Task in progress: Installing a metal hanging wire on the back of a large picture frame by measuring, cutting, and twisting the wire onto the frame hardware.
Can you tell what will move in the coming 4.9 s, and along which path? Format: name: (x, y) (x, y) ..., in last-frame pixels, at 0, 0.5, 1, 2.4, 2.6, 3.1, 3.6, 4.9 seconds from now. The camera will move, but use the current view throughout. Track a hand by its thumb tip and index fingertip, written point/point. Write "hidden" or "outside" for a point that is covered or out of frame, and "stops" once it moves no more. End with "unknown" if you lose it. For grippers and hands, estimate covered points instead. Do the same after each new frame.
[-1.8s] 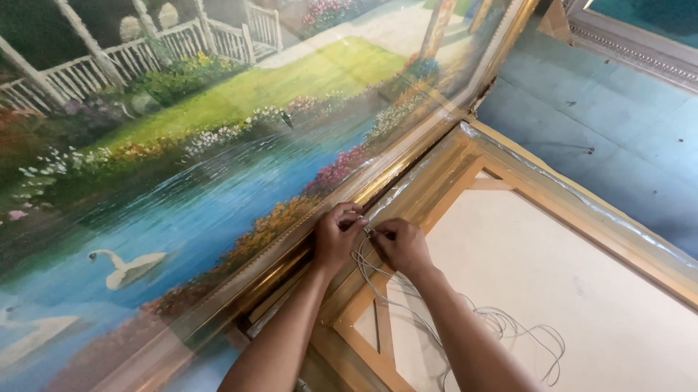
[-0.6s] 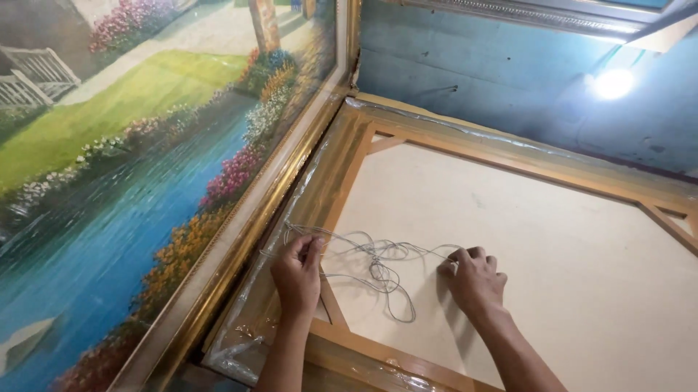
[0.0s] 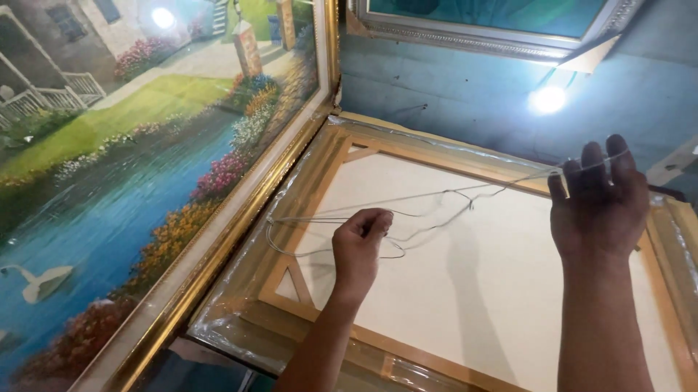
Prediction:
thin metal hanging wire: (436, 207) (479, 267) (510, 275) (380, 268) (385, 272) (367, 271) (386, 282) (482, 282)
left hand: (389, 218)/(390, 216) (416, 230)/(418, 228) (457, 255)/(461, 257) outside outside outside (256, 269)/(254, 258) (475, 240)/(490, 242)
right hand: (618, 157)/(613, 144) outside/(677, 207) outside (627, 168)/(651, 146) (638, 171)/(676, 138) (586, 195)/(582, 195) (489, 252)/(476, 220) (697, 271)/outside

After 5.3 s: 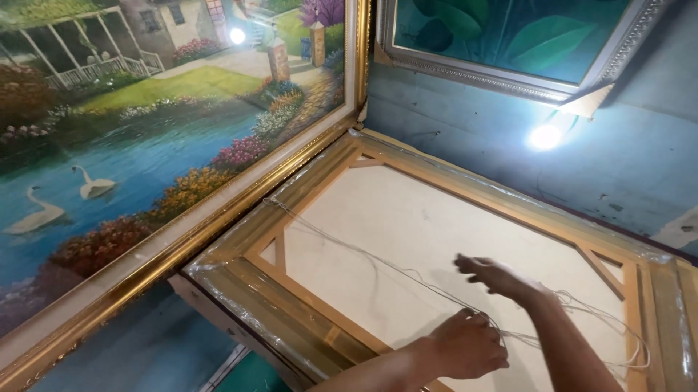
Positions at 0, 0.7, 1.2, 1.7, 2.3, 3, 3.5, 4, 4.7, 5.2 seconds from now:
thin metal hanging wire: (447, 296) (408, 214) (454, 225) (375, 249) (371, 248) (326, 238) (332, 246) (341, 259) (446, 248) (535, 322)
left hand: (505, 363)/(496, 356) (312, 240)/(305, 224) (306, 237)/(288, 216) (278, 210)/(266, 195) (280, 210)/(282, 205) (278, 203)/(273, 200) (274, 206)/(271, 201) (272, 206)/(271, 201) (412, 244)/(409, 247) (617, 356)/(610, 360)
right hand: (459, 256)/(454, 264) (410, 213)/(406, 222) (495, 215)/(505, 237) (299, 221)/(309, 214) (302, 216)/(303, 225) (295, 197)/(304, 211) (302, 205)/(302, 214) (307, 223)/(307, 231) (568, 273)/(569, 285) outside

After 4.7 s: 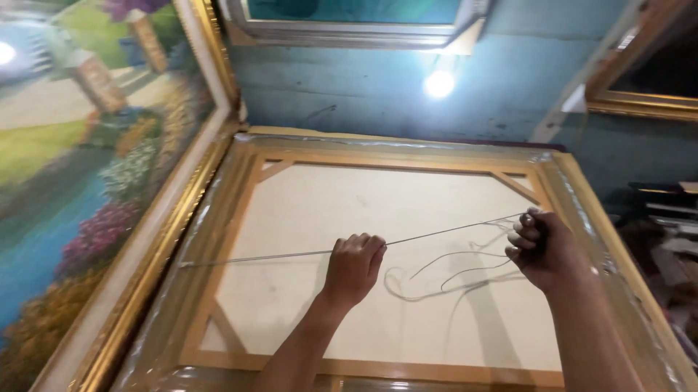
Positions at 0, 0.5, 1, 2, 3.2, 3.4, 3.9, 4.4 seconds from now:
thin metal hanging wire: (414, 237) (505, 262) (606, 254) (545, 316) (541, 313) (542, 313) (543, 312) (567, 312)
left hand: (379, 248)/(378, 252) (574, 261)/(569, 266) (690, 252)/(679, 258) (603, 272)/(599, 268) (602, 263)/(602, 260) (603, 266)/(599, 260) (602, 259)/(610, 250) (623, 247)/(619, 246)
right hand: (529, 214)/(535, 226) outside outside (620, 277)/(617, 267) (617, 272)/(614, 268) (620, 272)/(619, 268) (616, 270)/(617, 268) (659, 272)/(654, 264)

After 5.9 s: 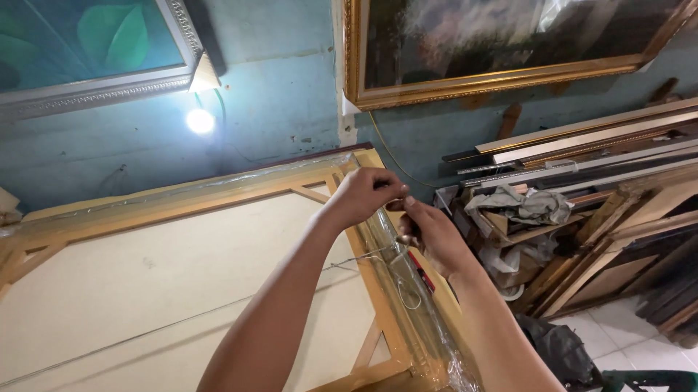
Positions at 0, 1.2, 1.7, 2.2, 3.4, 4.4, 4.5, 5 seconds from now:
thin metal hanging wire: (333, 266) (298, 285) (298, 283) (292, 285) (291, 288) (285, 290) (289, 289) (296, 289)
left hand: (405, 186)/(407, 194) (393, 260)/(395, 252) (394, 246)/(393, 243) (393, 246)/(393, 243) (393, 245)/(394, 245) (394, 247)/(398, 245) (393, 249)/(397, 248) (386, 239)/(386, 239)
right hand: (410, 199)/(392, 210) (406, 265)/(406, 257) (409, 266)/(407, 267) (396, 257)/(408, 252) (395, 256)/(405, 252) (394, 253)/(405, 251) (395, 255)/(406, 252) (398, 260)/(403, 252)

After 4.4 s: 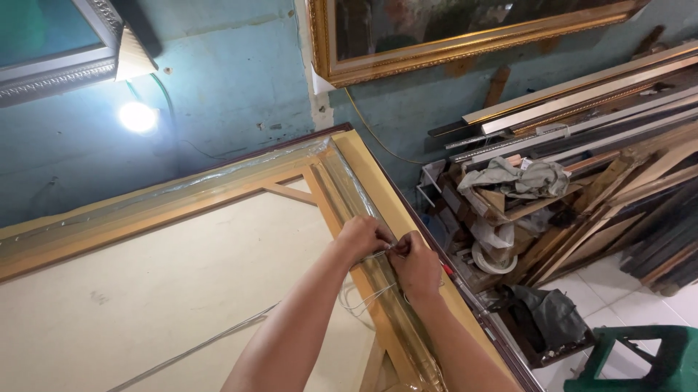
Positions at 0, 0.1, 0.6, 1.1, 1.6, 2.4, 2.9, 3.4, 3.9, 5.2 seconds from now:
thin metal hanging wire: (267, 311) (272, 309) (281, 306) (279, 307) (279, 309) (225, 364) outside outside outside outside
left hand: (388, 246)/(392, 242) (386, 247)/(391, 245) (377, 236)/(377, 235) (384, 247)/(383, 249) (390, 244)/(389, 241) (311, 308)/(294, 323) (272, 367)/(255, 381) outside outside outside
right hand: (389, 254)/(401, 251) (390, 256)/(402, 251) (393, 261)/(399, 250) (393, 260)/(396, 250) (412, 242)/(412, 229) (407, 239)/(408, 227) (415, 274)/(426, 253) outside (431, 386)/(440, 372) outside

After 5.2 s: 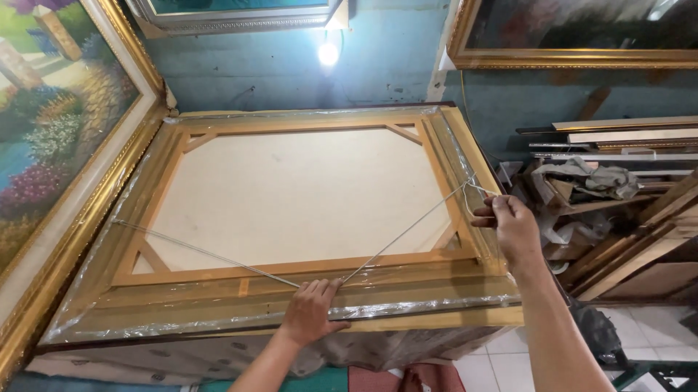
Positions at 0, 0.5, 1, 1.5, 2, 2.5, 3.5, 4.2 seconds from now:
left hand: (350, 329)/(339, 281) (351, 331)/(334, 297) (352, 325)/(336, 292) stops
right hand: (501, 198)/(484, 205) (440, 228)/(438, 240) (463, 237)/(461, 241) (472, 241)/(460, 250) (431, 246)/(429, 253) (456, 249)/(443, 247) (456, 269)/(454, 271) (468, 266)/(455, 274)

